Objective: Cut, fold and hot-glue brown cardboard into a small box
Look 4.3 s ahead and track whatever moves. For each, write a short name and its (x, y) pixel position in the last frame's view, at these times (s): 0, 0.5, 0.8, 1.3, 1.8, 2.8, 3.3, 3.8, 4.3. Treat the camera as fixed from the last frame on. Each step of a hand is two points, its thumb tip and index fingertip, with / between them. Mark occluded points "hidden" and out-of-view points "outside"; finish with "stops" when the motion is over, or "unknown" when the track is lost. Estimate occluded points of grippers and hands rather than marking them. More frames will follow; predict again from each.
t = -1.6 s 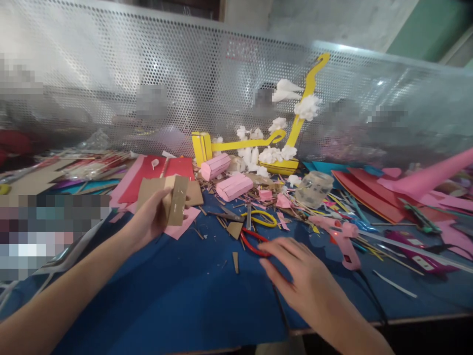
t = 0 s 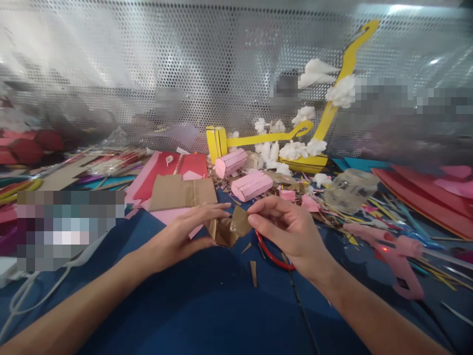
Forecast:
small brown cardboard end piece: (240, 222) (233, 233) (231, 234) (232, 234) (225, 223) (229, 230) (230, 234) stops
right hand: (249, 217)/(250, 216) (241, 224)/(241, 224) (239, 228)/(240, 230) (248, 212)/(240, 217) (272, 201)/(273, 206) (245, 212)/(238, 212) (232, 225)/(231, 234) (231, 223)/(231, 235) (231, 226)/(232, 238)

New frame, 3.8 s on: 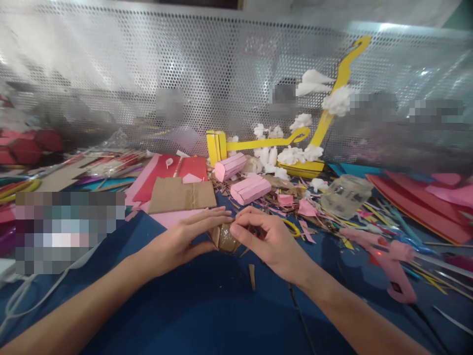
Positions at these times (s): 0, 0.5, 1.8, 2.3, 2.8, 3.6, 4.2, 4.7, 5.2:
right hand: (231, 226)/(231, 238) (231, 229)/(232, 241) (232, 226)/(234, 239) (231, 228)/(233, 242) (234, 221)/(238, 237) (233, 225)/(237, 241) (232, 225)/(235, 242) (231, 226)/(232, 239) (237, 219)/(233, 235)

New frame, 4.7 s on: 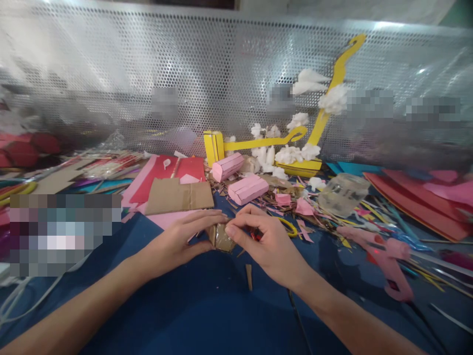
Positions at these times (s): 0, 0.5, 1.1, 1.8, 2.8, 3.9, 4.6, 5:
small brown cardboard box: (221, 237) (222, 235) (220, 228) (221, 228) (220, 228) (221, 214) (190, 194) (182, 190)
small brown cardboard end piece: (224, 238) (225, 236) (222, 229) (222, 229) (222, 229) (234, 220) (208, 207) (198, 198)
scissors with red and yellow handles: (262, 234) (262, 234) (262, 234) (262, 234) (262, 234) (262, 234) (260, 237) (279, 218)
left hand: (214, 244)/(228, 222) (212, 242)/(226, 219) (210, 237)/(221, 215) (212, 237)/(221, 216) (213, 236)/(221, 216) (205, 208)/(215, 223) (188, 195)/(192, 193) (178, 187)/(183, 187)
right hand: (227, 227)/(227, 239) (233, 219)/(228, 235) (230, 247)/(229, 216) (233, 239)/(233, 224) (233, 238)/(234, 223) (230, 230)/(238, 213) (273, 253)/(267, 233) (303, 224)/(274, 238)

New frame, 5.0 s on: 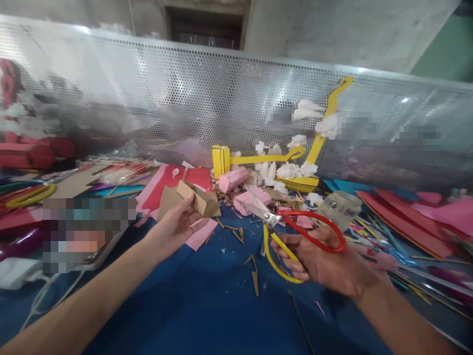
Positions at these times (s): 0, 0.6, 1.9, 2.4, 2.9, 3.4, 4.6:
small brown cardboard box: (197, 199) (208, 207) (217, 215) (216, 215) (216, 215) (217, 215) (210, 209)
small brown cardboard end piece: (211, 207) (208, 215) (215, 236) (214, 237) (213, 238) (216, 237) (211, 214)
scissors with red and yellow handles: (285, 229) (259, 236) (248, 245) (248, 244) (248, 243) (253, 241) (263, 230)
left hand: (193, 196)/(199, 196) (197, 202)/(209, 203) (214, 213)/(214, 219) (213, 211)/(217, 217) (213, 211)/(217, 216) (209, 210)/(216, 213) (202, 204)/(211, 205)
right hand: (307, 234)/(281, 246) (252, 245)/(251, 224) (262, 256)/(247, 236) (260, 254)/(246, 237) (260, 251)/(247, 239) (258, 249)/(251, 245) (256, 235)/(262, 224)

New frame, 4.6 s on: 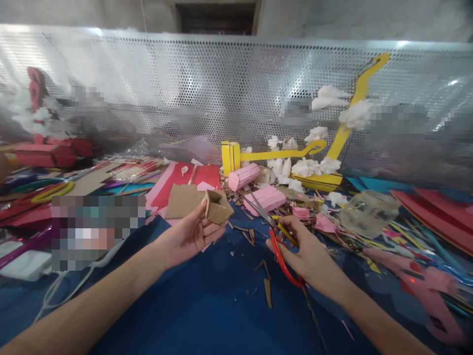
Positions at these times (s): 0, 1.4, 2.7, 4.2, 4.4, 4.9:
small brown cardboard box: (217, 208) (235, 231) (239, 236) (215, 203) (219, 206) (232, 218)
small brown cardboard end piece: (218, 214) (241, 249) (242, 261) (216, 223) (218, 227) hidden
scissors with red and yellow handles: (276, 234) (277, 251) stops
left hand: (209, 203)/(218, 205) (237, 228)/(241, 228) (246, 238)/(244, 236) (214, 202)/(220, 206) (216, 204)/(223, 207) (235, 231)/(234, 213)
right hand: (267, 238)/(274, 227) (255, 256)/(249, 243) (250, 256)/(252, 267) (272, 241)/(262, 234) (274, 244)/(266, 241) (263, 253)/(262, 219)

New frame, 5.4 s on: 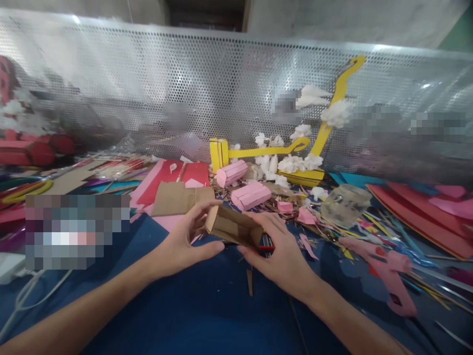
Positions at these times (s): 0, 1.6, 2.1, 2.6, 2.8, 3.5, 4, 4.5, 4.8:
small brown cardboard box: (235, 227) (190, 223) (207, 227) (208, 226) (208, 227) (208, 234) stops
pink hot glue gun: (381, 261) (381, 261) (381, 261) (397, 249) (405, 244) (274, 222) stops
left hand: (224, 244)/(223, 206) (188, 198)/(201, 205) (205, 212)/(212, 209) (208, 211)/(211, 211) (213, 213)/(213, 213) (213, 212)/(215, 213) (214, 215)/(217, 213) stops
right hand: (242, 244)/(242, 218) (277, 215)/(272, 213) (366, 280)/(377, 283) unknown

